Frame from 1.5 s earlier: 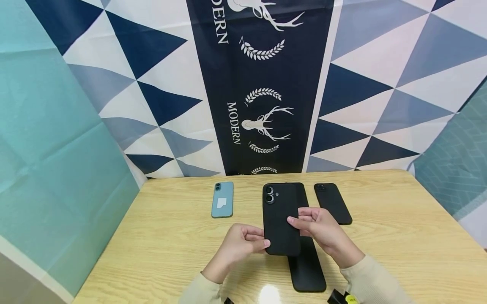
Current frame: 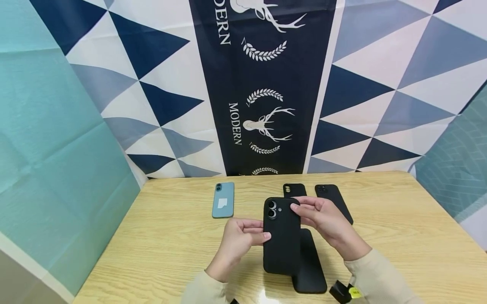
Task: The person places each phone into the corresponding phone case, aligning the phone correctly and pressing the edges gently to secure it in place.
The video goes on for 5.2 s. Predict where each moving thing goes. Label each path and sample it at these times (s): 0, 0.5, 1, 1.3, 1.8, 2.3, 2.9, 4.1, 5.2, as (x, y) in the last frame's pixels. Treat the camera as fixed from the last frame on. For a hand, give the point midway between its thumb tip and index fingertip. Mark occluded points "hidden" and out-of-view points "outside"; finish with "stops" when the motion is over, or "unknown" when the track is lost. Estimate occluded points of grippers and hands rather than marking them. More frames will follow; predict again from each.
phone in black case with silver camera rings: (282, 236) (284, 240) (281, 245) (280, 247) (282, 250) (280, 245) (283, 234) (289, 221) (354, 255)
left hand: (276, 230) (279, 236) (279, 218) (278, 216) (275, 214) (272, 210) (284, 233) (284, 218) (241, 206)
right hand: (299, 203) (300, 208) (296, 214) (294, 217) (297, 217) (288, 242) (291, 229) (310, 226) (369, 258)

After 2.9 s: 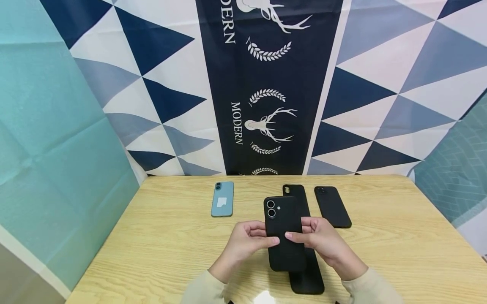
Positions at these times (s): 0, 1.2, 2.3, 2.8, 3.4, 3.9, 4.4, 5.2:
phone in black case with silver camera rings: (285, 233) (291, 221) (354, 257) (354, 264) (355, 275) stops
left hand: (284, 233) (285, 219) (240, 206) (238, 201) stops
right hand: (291, 230) (309, 226) (368, 260) unknown

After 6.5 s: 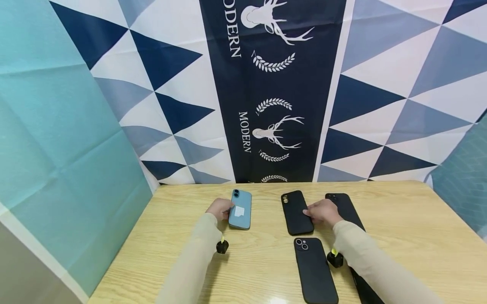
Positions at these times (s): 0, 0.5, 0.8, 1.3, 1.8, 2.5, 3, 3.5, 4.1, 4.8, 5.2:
light blue phone with white sticker: (240, 209) (240, 209) (239, 206) (241, 205) (245, 208) (254, 215) (260, 215) (260, 216) (257, 219) (262, 221) hidden
black phone case: (297, 212) (298, 208) (297, 206) (295, 206) (293, 208) (294, 211) (289, 215) (282, 216) (275, 218) (277, 220) (275, 223)
left hand: (242, 205) (240, 207) (238, 205) (239, 204) (243, 208) (252, 213) (257, 212) (262, 214) (265, 214) (272, 216) (273, 220)
right hand: (315, 210) (317, 209) (316, 208) (314, 209) (311, 209) (313, 212) (310, 215) (302, 216) (296, 217) stops

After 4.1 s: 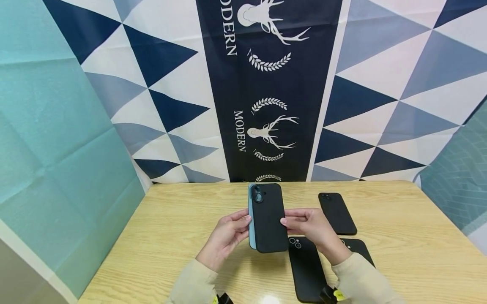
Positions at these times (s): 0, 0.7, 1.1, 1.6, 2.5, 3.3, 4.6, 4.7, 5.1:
black phone case: (269, 217) (272, 219) (270, 222) (263, 213) (270, 203) (272, 207) (272, 229) (272, 229) (268, 233)
left hand: (260, 213) (266, 215) (268, 219) (261, 213) (272, 224) (274, 229) (267, 209) (267, 208) (264, 211)
right hand: (290, 217) (291, 220) (289, 220) (285, 229) (290, 222) (293, 204) (290, 208) (291, 208) (287, 214)

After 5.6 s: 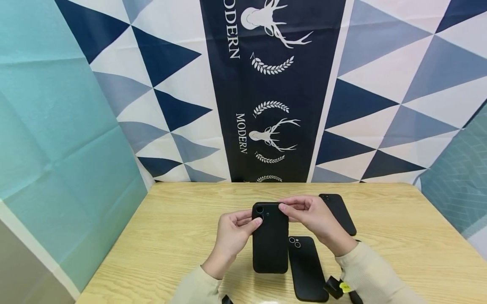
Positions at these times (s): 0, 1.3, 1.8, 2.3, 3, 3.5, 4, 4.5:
black phone case: (270, 237) (274, 245) (269, 221) (272, 219) (273, 211) (286, 202) (295, 203) (297, 212)
left hand: (269, 215) (269, 213) (261, 193) (263, 194) (269, 212) (283, 200) (293, 201) (296, 212)
right hand: (287, 205) (287, 211) (288, 222) (290, 222) (292, 213) (305, 201) (313, 205) (316, 215)

